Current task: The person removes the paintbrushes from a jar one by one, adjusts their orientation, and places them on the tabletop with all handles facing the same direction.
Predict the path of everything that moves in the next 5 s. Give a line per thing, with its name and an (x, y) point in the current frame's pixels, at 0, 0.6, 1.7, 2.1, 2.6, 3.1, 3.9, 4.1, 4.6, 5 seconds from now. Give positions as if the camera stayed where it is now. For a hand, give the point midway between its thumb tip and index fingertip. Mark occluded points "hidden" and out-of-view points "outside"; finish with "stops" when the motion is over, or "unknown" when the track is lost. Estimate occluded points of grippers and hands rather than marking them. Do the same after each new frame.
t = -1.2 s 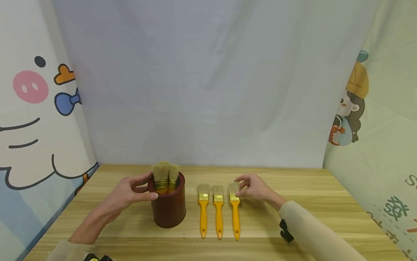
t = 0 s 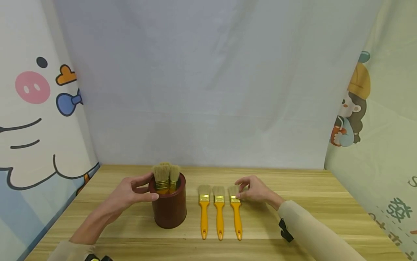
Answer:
wide paintbrush with yellow handle: (236, 208) (236, 208) (230, 198) stops
right hand: (231, 187) (232, 186) (195, 179) (174, 176) (165, 175) (165, 176) (161, 176) stops

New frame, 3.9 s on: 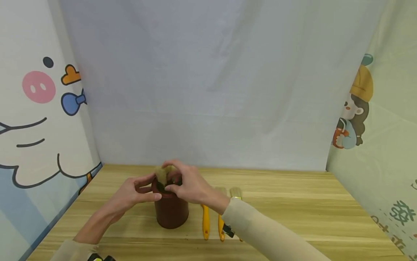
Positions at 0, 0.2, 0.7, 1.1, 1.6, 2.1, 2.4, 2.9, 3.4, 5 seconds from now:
wide paintbrush with yellow handle: (164, 186) (164, 186) (164, 189) (165, 188) (166, 188) (170, 179) (172, 170) (178, 155) (201, 151) (250, 194)
right hand: (164, 175) (163, 175) (164, 175) (163, 175) (166, 167) (170, 155) (173, 147) (181, 133) (204, 131) (247, 171)

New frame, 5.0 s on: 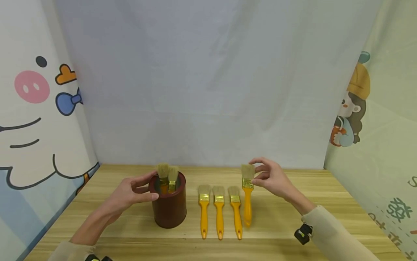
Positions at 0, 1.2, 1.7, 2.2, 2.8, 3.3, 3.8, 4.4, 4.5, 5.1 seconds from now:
wide paintbrush with yellow handle: (248, 193) (252, 205) (250, 206) (250, 207) (250, 206) (248, 191) stops
right hand: (245, 170) (247, 183) (245, 186) (244, 186) (245, 187) (245, 185) (229, 179) (191, 175) (187, 174) (174, 172)

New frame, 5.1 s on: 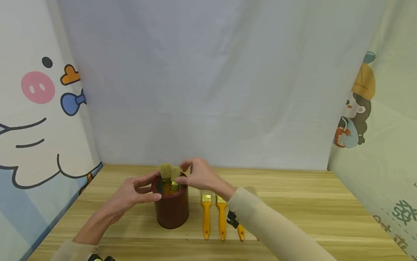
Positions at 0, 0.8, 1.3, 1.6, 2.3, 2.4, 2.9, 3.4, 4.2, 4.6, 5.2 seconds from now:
narrow paintbrush with yellow handle: (175, 186) (175, 186) (173, 187) (172, 187) (177, 185) (177, 185) (179, 183) (180, 177) (182, 159) (198, 161) (227, 181)
right hand: (176, 172) (177, 173) (174, 174) (171, 175) (176, 170) (176, 169) (177, 163) (178, 157) (184, 137) (199, 138) (224, 158)

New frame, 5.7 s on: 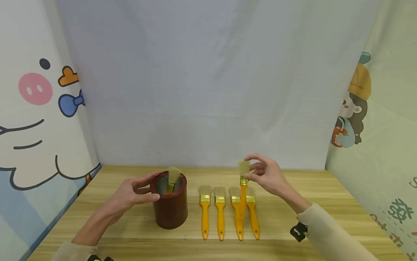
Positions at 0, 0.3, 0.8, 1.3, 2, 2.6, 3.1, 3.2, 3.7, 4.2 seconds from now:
narrow paintbrush with yellow handle: (244, 188) (255, 192) (266, 197) (269, 202) (267, 208) (266, 208) (265, 208) stops
right hand: (240, 166) (250, 169) (259, 174) (260, 179) (258, 187) (257, 189) (257, 189) (257, 189) (257, 189) (251, 181)

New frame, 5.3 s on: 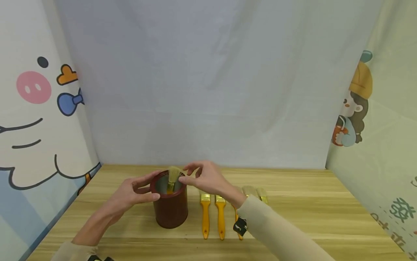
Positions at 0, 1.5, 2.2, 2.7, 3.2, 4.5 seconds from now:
narrow paintbrush with yellow handle: (171, 186) (170, 185) (170, 186) (171, 186) (173, 186) (177, 163)
right hand: (181, 174) (168, 168) (166, 173) (166, 174) (169, 171) (176, 142)

